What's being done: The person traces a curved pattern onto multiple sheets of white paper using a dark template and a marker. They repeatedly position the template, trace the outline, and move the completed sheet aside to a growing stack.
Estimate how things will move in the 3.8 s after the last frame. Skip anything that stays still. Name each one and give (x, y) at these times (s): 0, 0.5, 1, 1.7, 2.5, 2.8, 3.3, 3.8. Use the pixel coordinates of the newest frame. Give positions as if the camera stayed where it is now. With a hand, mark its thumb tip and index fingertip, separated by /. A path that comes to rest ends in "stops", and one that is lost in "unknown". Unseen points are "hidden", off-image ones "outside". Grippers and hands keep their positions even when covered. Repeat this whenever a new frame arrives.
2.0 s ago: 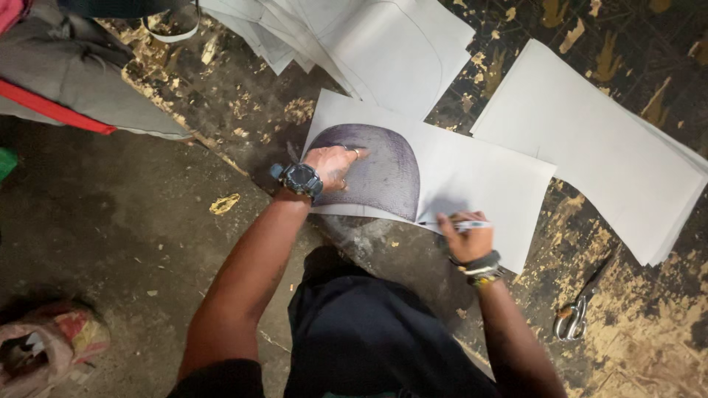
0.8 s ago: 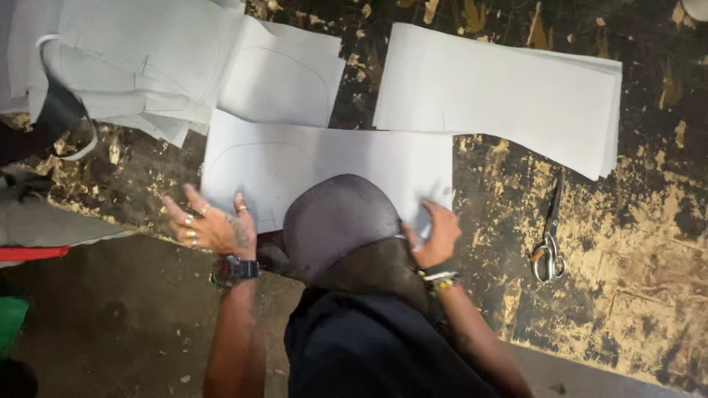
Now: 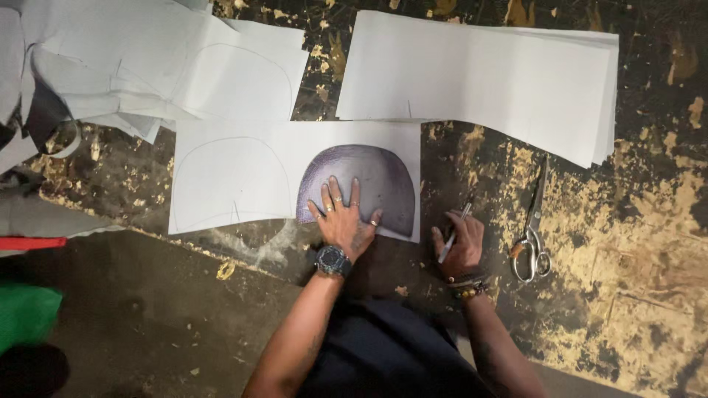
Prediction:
dark purple curved template: (357, 188) (356, 184) (357, 186) (356, 184) (349, 187) (343, 191) (348, 180) (351, 183)
white marker pen: (455, 232) (456, 235) (451, 223) (439, 216) (357, 137) (310, 155) (362, 172) (353, 222)
left hand: (378, 213)/(353, 180) (378, 208)/(352, 175) (378, 212)/(353, 179) (378, 213)/(354, 178) (375, 211)/(349, 177) (372, 208)/(345, 176) (352, 199)/(344, 176) (348, 168)/(341, 174)
right hand: (436, 228)/(448, 214) (438, 229)/(450, 215) (438, 221)/(431, 218) (428, 218)/(426, 220) (357, 136)/(362, 137) (310, 155)/(305, 151) (337, 179)/(334, 173) (328, 225)/(327, 219)

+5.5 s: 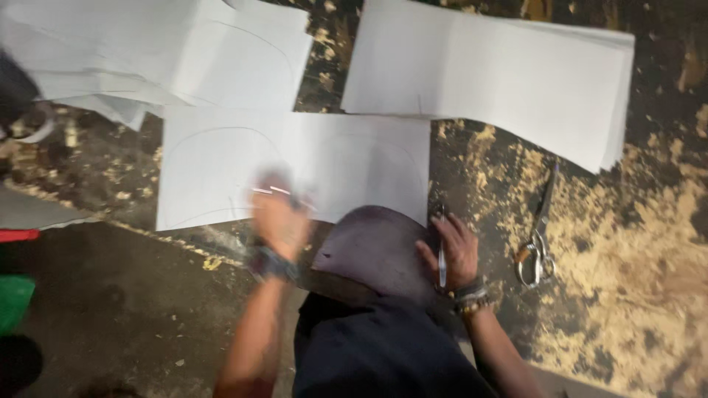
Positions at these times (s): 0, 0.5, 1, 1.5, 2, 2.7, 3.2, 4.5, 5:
dark purple curved template: (376, 252) (369, 244) (364, 260) (378, 255) (374, 247) (374, 263) (374, 263) (341, 192) (336, 164)
white marker pen: (441, 254) (428, 257) (430, 274) (412, 282) (415, 256) (527, 205) (463, 205) (547, 239) (462, 232)
white paper sheet: (295, 166) (313, 159) (213, 91) (174, 54) stops
white paper sheet: (487, 72) (487, 72) (487, 72) (487, 72) (490, 82) (355, 155) (351, 156) (416, 171) (392, 170)
left hand: (302, 196)/(273, 197) (211, 167)/(192, 170) (107, 60)/(87, 58) (335, 64)/(304, 55) (369, 100)/(357, 90) (241, 173)/(233, 170) (239, 175)/(212, 152) (310, 178)/(291, 151) (370, 208)/(355, 172)
right hand: (422, 242)/(437, 219) (411, 239)/(427, 216) (416, 247)/(426, 228) (393, 266)/(415, 240) (397, 246)/(413, 229) (515, 185)/(540, 181) (447, 198)/(476, 189) (532, 220)/(558, 218) (445, 219)/(458, 207)

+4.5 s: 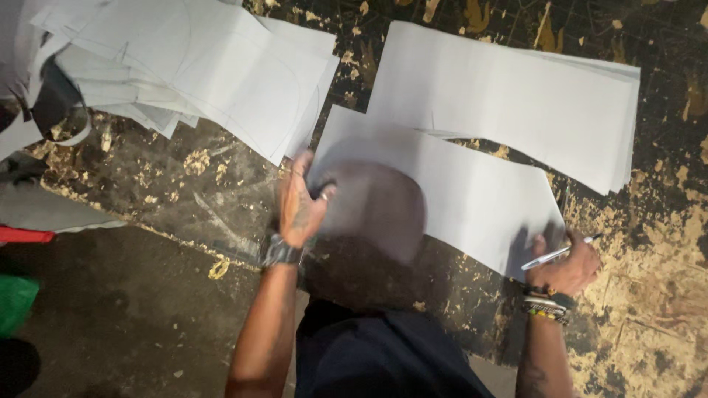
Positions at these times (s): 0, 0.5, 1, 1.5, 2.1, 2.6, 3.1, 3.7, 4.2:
dark purple curved template: (367, 206) (355, 180) (353, 180) (356, 179) (355, 178) (354, 180) (356, 174) (357, 164) (354, 181)
white marker pen: (556, 254) (477, 247) (455, 248) (454, 244) (455, 242) (454, 241) (333, 164) (301, 170) (359, 122)
left hand: (334, 192)/(317, 166) (387, 223)/(372, 188) (390, 217)/(371, 184) (394, 217)/(375, 185) (395, 217)/(376, 185) (395, 217)/(375, 185) (388, 216)/(371, 189) (387, 214)/(369, 185) (394, 218)/(372, 185)
right hand: (541, 236)/(566, 234) (460, 234)/(474, 222) (440, 240)/(453, 223) (439, 237)/(452, 220) (439, 236)/(452, 218) (440, 232)/(453, 214) (316, 184)/(316, 180) (291, 195)/(292, 189) (339, 135)/(340, 132)

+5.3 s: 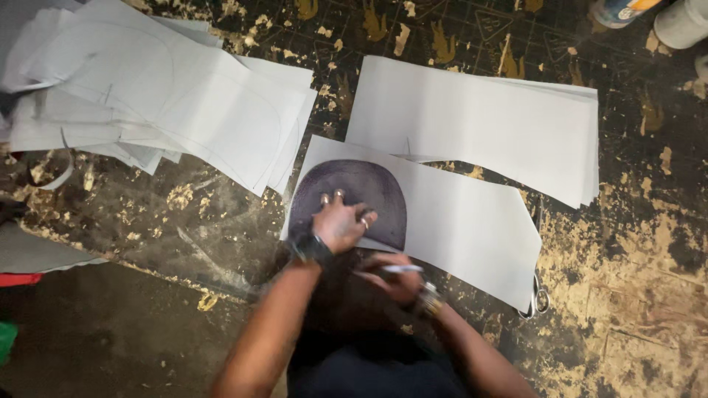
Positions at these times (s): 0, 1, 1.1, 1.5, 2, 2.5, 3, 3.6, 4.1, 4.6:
dark purple curved template: (350, 201) (354, 195) (352, 196) (353, 201) (392, 274) (382, 271) (390, 236) (397, 228) stops
white marker pen: (393, 269) (358, 218) (380, 218) (469, 259) (437, 286) (454, 286) (465, 285) (481, 285) (480, 283) (480, 275)
white paper sheet: (415, 210) (415, 210) (415, 210) (415, 210) (414, 220) (349, 203) (343, 193) stops
left hand: (373, 219)/(367, 207) (367, 179)/(355, 196) (367, 181)/(353, 197) (371, 214)/(359, 205) (322, 219)/(285, 210) (246, 198)/(208, 185) (409, 276)/(404, 237) (419, 264)/(412, 227) stops
right hand: (368, 277)/(362, 270) (344, 226)/(339, 223) (362, 226)/(361, 223) (452, 254)/(445, 250) (414, 289)/(436, 261) (430, 279)/(454, 257) (446, 272)/(468, 254) (459, 273)/(482, 259) (468, 261)/(480, 246) (470, 260)/(459, 277)

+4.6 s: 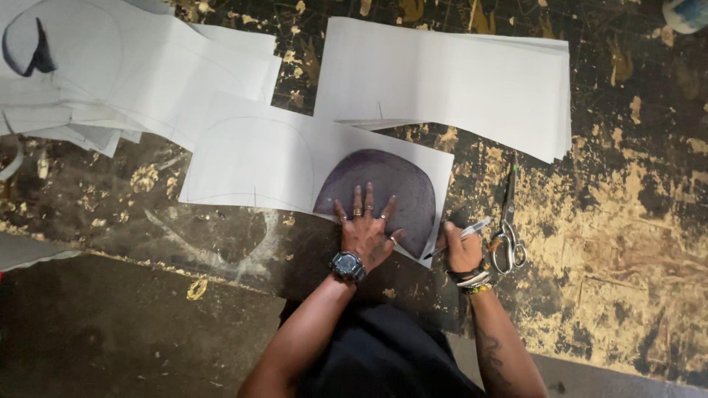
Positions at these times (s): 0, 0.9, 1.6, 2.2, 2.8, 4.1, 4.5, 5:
white marker pen: (460, 238) (435, 146) (308, 241) (351, 204) (371, 206) (402, 212) (458, 237) (461, 240)
left hand: (402, 233)/(394, 196) (406, 230)/(396, 194) (403, 224)/(389, 190) (394, 221)/(385, 199) (399, 232)/(387, 199) (401, 176)/(389, 172) (402, 215)/(387, 166) (400, 216)/(388, 164)
right hand: (449, 224)/(440, 243) (420, 146)/(436, 165) (296, 234)/(301, 233) (333, 214)/(329, 208) (352, 214)/(348, 207) (377, 211)/(376, 211) (434, 234)/(436, 233) (442, 236)/(441, 237)

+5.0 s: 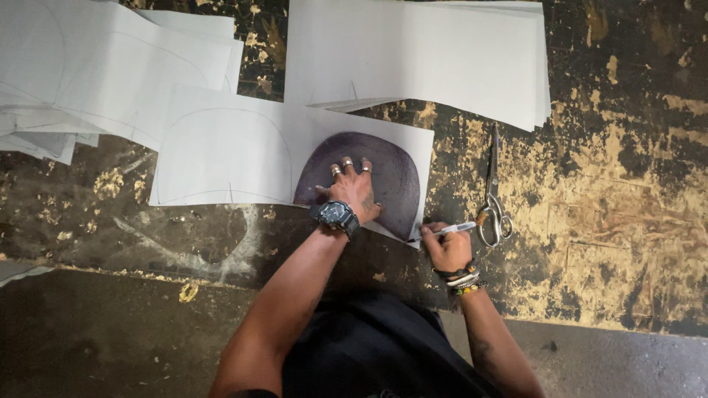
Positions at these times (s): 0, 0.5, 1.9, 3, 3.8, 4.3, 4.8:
dark purple curved template: (361, 180) (356, 195) (364, 273) stops
white marker pen: (445, 231) (466, 183) (428, 184) (402, 188) (478, 235) (480, 228) (405, 243)
white paper sheet: (294, 156) (294, 156) (104, 83) (84, 94) stops
white paper sheet: (415, 52) (415, 52) (415, 52) (368, 125) (361, 197) (286, 211) (266, 206)
white paper sheet: hidden hidden hidden hidden (372, 200) (389, 193) (378, 188)
left hand: (381, 212)/(365, 159) (381, 226)/(360, 182) (159, 52)/(133, 50) (264, 199)/(259, 207) (232, 245)/(226, 251) (165, 267)/(157, 266) (278, 252)/(253, 238)
right hand: (425, 228)/(424, 229) (442, 176)/(448, 185) (426, 192)/(435, 193) (392, 197)/(388, 204) (466, 219)/(456, 231) (461, 234)/(459, 249) (395, 260)/(418, 252)

